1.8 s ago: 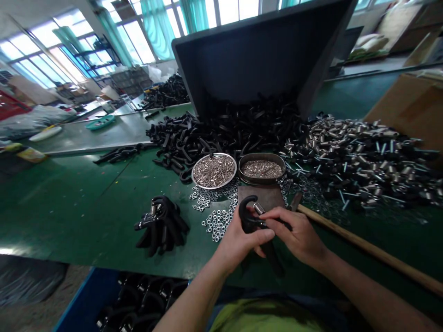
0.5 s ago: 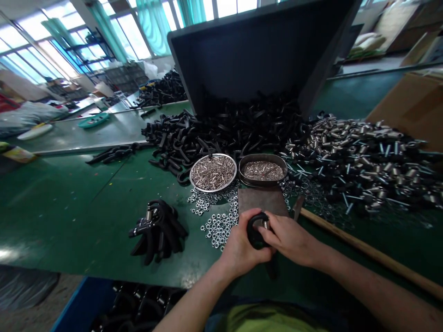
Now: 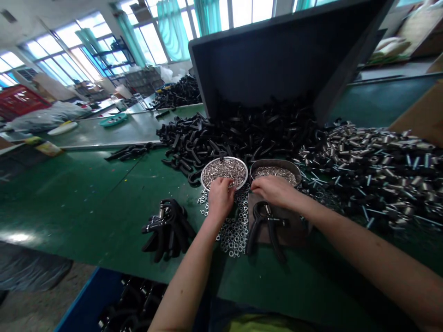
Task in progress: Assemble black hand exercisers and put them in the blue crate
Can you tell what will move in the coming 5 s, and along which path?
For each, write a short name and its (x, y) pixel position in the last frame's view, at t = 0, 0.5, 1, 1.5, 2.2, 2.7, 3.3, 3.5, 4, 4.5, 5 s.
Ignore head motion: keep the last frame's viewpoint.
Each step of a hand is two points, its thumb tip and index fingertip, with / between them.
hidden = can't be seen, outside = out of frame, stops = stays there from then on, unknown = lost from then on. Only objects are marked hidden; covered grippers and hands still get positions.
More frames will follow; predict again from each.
wooden-handled hammer: hidden hidden hidden hidden (391, 271) (340, 234) (346, 260) (362, 267) (368, 261) stops
left hand: (235, 188)/(235, 183) (223, 182)/(223, 182) (238, 189)/(238, 189) (260, 213)/(259, 216) (270, 218)/(268, 219) (270, 218)/(267, 219) (257, 227)/(254, 222) (257, 228)/(262, 217) (285, 243)/(279, 228) (266, 188)/(267, 186) (270, 177)/(269, 177)
right hand: (254, 190)/(254, 192) (230, 179)/(229, 178) (245, 178)/(243, 177) (269, 198)/(264, 197) (339, 243)/(346, 242) (296, 211)/(283, 198) (301, 235)/(286, 216) (312, 243)/(299, 224) (306, 192)/(302, 194) (283, 183)/(286, 184) (289, 183)/(286, 183)

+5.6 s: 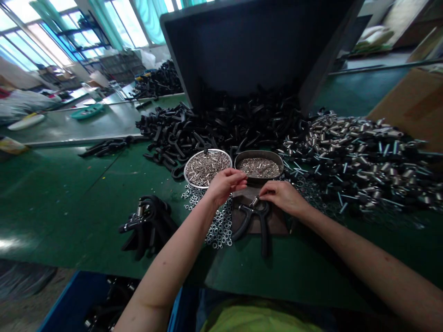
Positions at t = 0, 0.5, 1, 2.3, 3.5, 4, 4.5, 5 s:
black hand exerciser: (253, 218) (253, 217) (261, 215) (258, 217) (136, 219) hidden hidden hidden
stack of black hand exercisers: (148, 226) (148, 226) (148, 226) (148, 226) (148, 226) (136, 228) (136, 230) (129, 230)
wooden-handled hammer: (337, 243) (337, 243) (345, 243) (324, 230) (264, 255) stops
left hand: (245, 174)/(244, 175) (244, 204)/(236, 208) (263, 212)/(255, 211) (257, 221)/(243, 207) (137, 229)/(134, 234) (123, 208)/(124, 220) (124, 212)/(135, 229) (116, 229)/(134, 220)
right hand: (261, 196)/(259, 198) (259, 198)/(258, 198) (302, 216)/(298, 209) (298, 211)/(286, 192) (213, 230)/(206, 220) (144, 205)/(151, 212) (140, 205)/(151, 202) (121, 224)/(125, 207)

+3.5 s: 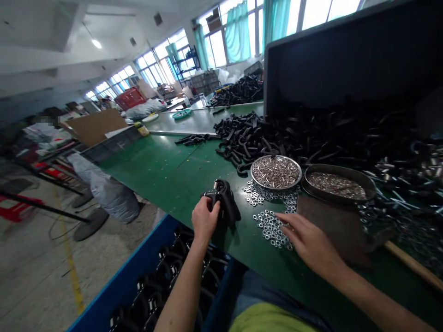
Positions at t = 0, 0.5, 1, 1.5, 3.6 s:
stack of black hand exercisers: (224, 205) (215, 201) (214, 203) (214, 200) (178, 237)
left hand: (218, 202)/(214, 204) (212, 184)/(209, 192) (212, 186)/(214, 202) (210, 195)/(215, 195) (191, 263)/(189, 236)
right hand: (285, 225)/(276, 214) (228, 186)/(227, 193) (224, 185)/(226, 186) (217, 192)/(217, 182) (201, 264)/(200, 218)

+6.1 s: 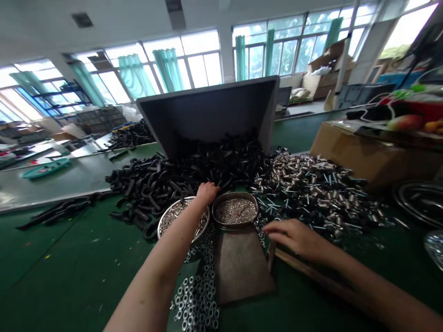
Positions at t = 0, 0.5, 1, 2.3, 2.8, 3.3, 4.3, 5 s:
black plastic exerciser handle: (210, 188) (190, 183) (143, 278) (214, 319) (237, 328) outside (242, 310) (228, 312)
metal spring with screw: hidden (280, 181) hidden (238, 291) (242, 287) (245, 291) (243, 280) (217, 270)
left hand: (216, 191)/(222, 191) (197, 187)/(200, 180) (152, 280)/(155, 268) (231, 313)/(227, 307) (254, 310)/(247, 298) (255, 317)/(250, 315) (246, 284)/(250, 299) (220, 271)/(225, 286)
right hand: (269, 233)/(261, 231) (279, 182)/(281, 179) unknown

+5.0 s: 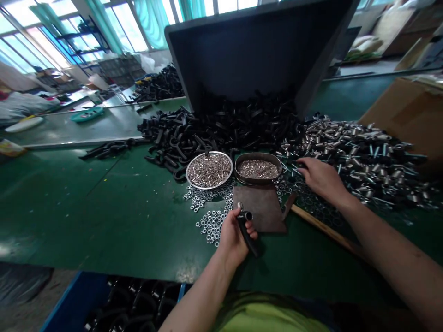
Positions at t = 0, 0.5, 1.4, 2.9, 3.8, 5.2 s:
black plastic exerciser handle: (247, 234) (250, 237) (243, 223) (248, 219) (251, 218) (247, 213)
metal spring with screw: (240, 207) (241, 207) (237, 195) hidden (256, 204) (256, 198)
black adjustment knob: (299, 164) (257, 217) (252, 212) hidden hidden hidden
left hand: (242, 208)/(247, 218) (244, 211)/(247, 218) (245, 206)/(235, 205) (255, 225)/(245, 212) (258, 227)/(252, 202) (260, 223)/(254, 200)
right hand: (296, 171)/(292, 164) (253, 218)/(262, 223) (253, 205)/(249, 209) (247, 210)/(245, 213) (265, 173)/(265, 173) (256, 204)/(255, 206)

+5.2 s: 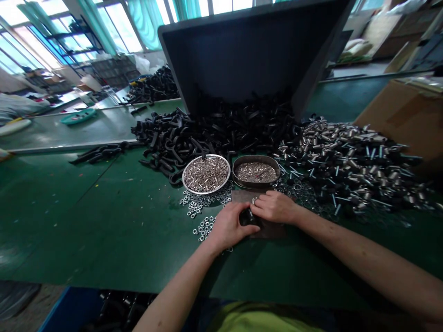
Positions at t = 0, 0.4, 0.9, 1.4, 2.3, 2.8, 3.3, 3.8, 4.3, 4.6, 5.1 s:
wooden-handled hammer: hidden (342, 242) (320, 241) (329, 242) (357, 252) (357, 252) (357, 252) (357, 252) (357, 252) hidden hidden
black plastic exerciser handle: (246, 219) (248, 221) (249, 219) (250, 219) (270, 235) (262, 251) (266, 262) (262, 252) (264, 256) (258, 242) (256, 237)
metal spring with screw: (254, 202) (259, 208) (259, 205) (259, 207) (271, 206) (256, 211) (256, 216) (255, 221) (258, 226) (254, 219) (249, 209)
black adjustment knob: hidden hidden hidden hidden (284, 222) (281, 229) (279, 237) hidden hidden hidden (261, 219)
black hooked exerciser handle: hidden hidden hidden hidden (168, 177) (218, 221) (240, 229) (240, 232) (244, 235) (239, 230) (237, 228)
left hand: (259, 229)/(252, 204) (257, 233)/(248, 212) (257, 234)/(248, 211) (258, 234)/(248, 212) (167, 179)/(173, 173) (234, 234)/(229, 219) (269, 249)/(258, 241) (262, 248)/(243, 204) (262, 254)/(249, 213) (248, 214)/(243, 196) (210, 180)/(209, 181)
right hand: (255, 208)/(254, 210) (305, 226)/(308, 220) (287, 222)/(273, 208) (294, 223)/(286, 209) (268, 220)/(263, 214) (261, 222)/(254, 223) (259, 231)/(252, 232) (250, 227)/(247, 232) (251, 227)/(251, 227) (249, 207)/(257, 212) (216, 173)/(216, 176)

